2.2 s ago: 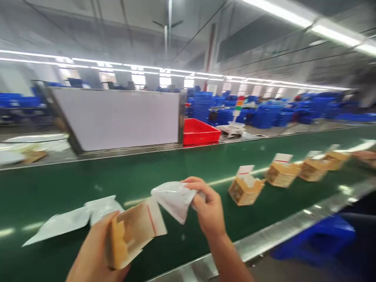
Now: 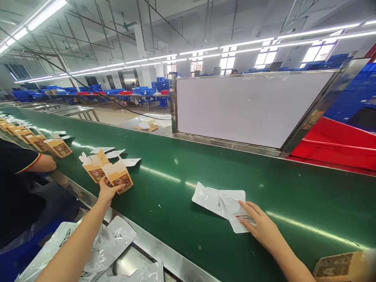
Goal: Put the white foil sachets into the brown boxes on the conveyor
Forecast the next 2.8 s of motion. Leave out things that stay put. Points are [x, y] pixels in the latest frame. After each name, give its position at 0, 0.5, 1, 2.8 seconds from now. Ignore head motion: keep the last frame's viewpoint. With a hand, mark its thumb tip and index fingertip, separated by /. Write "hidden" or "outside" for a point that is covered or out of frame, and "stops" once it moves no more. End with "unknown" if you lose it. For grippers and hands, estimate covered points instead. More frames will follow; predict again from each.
brown cardboard box: [119, 178] [167, 199] [203, 229] hidden
white foil sachet: [236, 210] [212, 210] hidden hidden
brown cardboard box: [95, 168] [95, 168] [95, 168] [140, 190]
white foil sachet: [208, 199] [208, 199] [208, 199] [260, 208]
left hand: [126, 183]/[113, 176] [158, 212]/[154, 189] [194, 236]/[192, 213] [143, 201]/[140, 181]
right hand: [245, 216]/[240, 202] [242, 217]/[229, 205] [212, 245]/[199, 226] [252, 212]/[260, 202]

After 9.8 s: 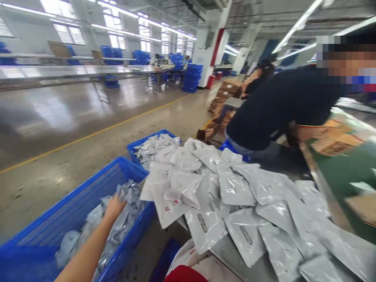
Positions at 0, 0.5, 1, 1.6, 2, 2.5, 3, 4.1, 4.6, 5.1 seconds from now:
brown cardboard box: hidden [375, 154] [375, 154] [375, 154] [375, 154] [375, 154] [375, 154] [375, 154] [369, 200] hidden

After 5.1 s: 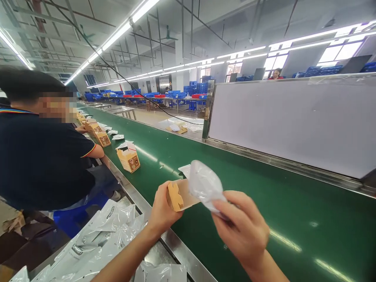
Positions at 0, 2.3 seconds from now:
brown cardboard box: [129, 159] [148, 172]
white foil sachet: [186, 170] [223, 194]
right hand: [222, 204]/[216, 204] [228, 199]/[229, 192]

